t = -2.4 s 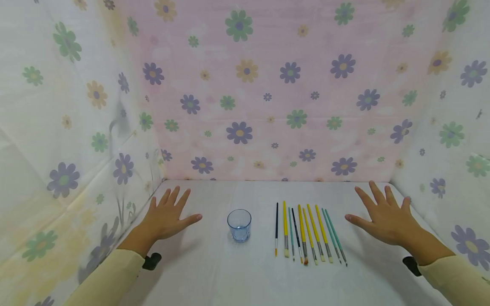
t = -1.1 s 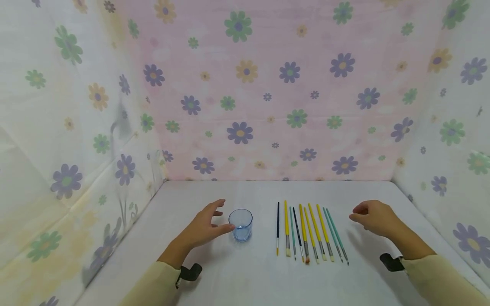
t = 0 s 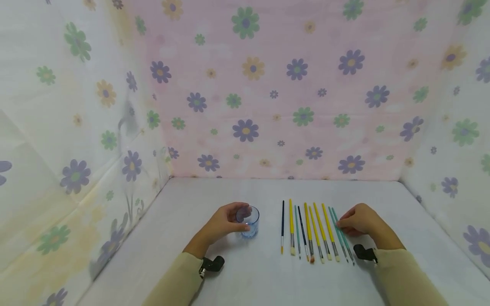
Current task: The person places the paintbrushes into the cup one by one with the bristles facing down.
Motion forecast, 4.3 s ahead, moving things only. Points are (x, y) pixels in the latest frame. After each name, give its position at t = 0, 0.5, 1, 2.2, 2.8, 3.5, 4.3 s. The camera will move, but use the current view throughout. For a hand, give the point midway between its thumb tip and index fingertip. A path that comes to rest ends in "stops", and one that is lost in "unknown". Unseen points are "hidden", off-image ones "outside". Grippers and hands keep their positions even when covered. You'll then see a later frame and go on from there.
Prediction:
long teal paintbrush: (343, 235) (344, 236) (345, 236) (344, 225) (331, 207) (312, 193) (289, 187)
right hand: (335, 224) (334, 226) (338, 226) (339, 214) (325, 194) (310, 182) (287, 184)

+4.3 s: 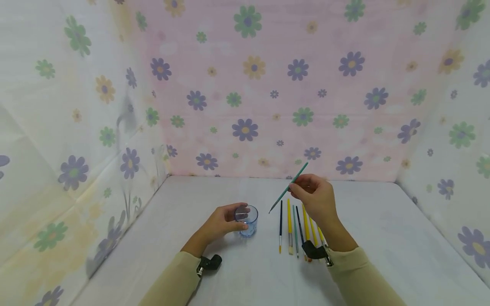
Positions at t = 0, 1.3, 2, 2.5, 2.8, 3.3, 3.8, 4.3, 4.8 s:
long teal paintbrush: (289, 187) (267, 203) (264, 208) (257, 204) stops
right hand: (286, 184) (265, 197) (261, 204) (263, 204) (265, 201) (279, 193) (298, 190) (311, 194) (322, 205)

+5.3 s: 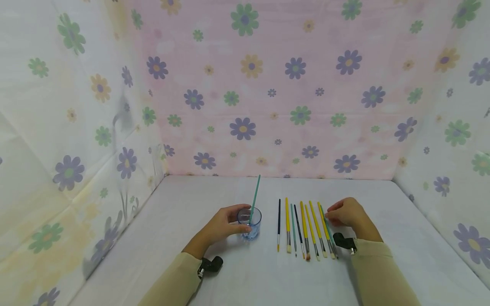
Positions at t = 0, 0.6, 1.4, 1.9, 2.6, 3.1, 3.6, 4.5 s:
short teal paintbrush: (329, 231) (330, 232) (333, 230) (334, 230) (334, 227) (333, 220) (331, 205) (318, 191)
right hand: (323, 215) (325, 219) (328, 220) (326, 223) (329, 218) (328, 212) (326, 198) (320, 181)

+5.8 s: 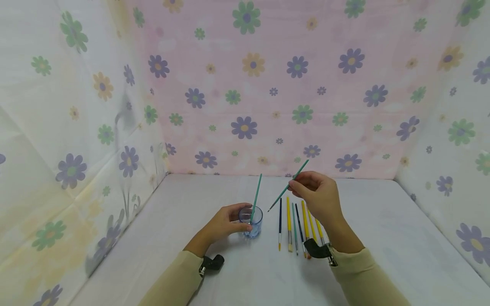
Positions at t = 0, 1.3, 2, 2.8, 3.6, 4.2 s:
short teal paintbrush: (289, 185) (266, 205) (265, 208) (261, 203) stops
right hand: (286, 181) (261, 201) (261, 205) (261, 206) (274, 197) (291, 192)

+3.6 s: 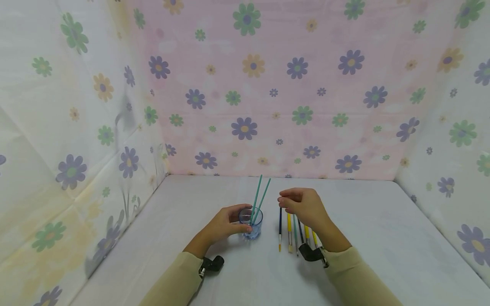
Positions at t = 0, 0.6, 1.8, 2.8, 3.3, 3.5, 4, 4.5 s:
right hand: (274, 198) (291, 193) (318, 196) (323, 215) (320, 219) stops

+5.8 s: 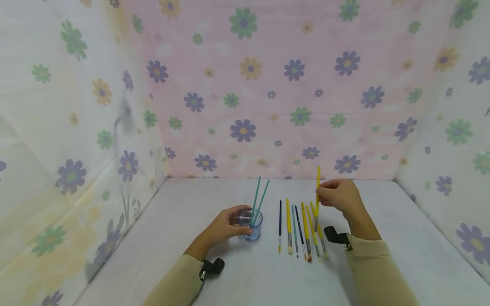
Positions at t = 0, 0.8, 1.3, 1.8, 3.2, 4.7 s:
yellow flat paintbrush: (317, 199) (307, 185) (294, 187) (285, 187) (270, 197) (270, 198)
right hand: (312, 188) (304, 179) (291, 182) (282, 184) (267, 193) (267, 194)

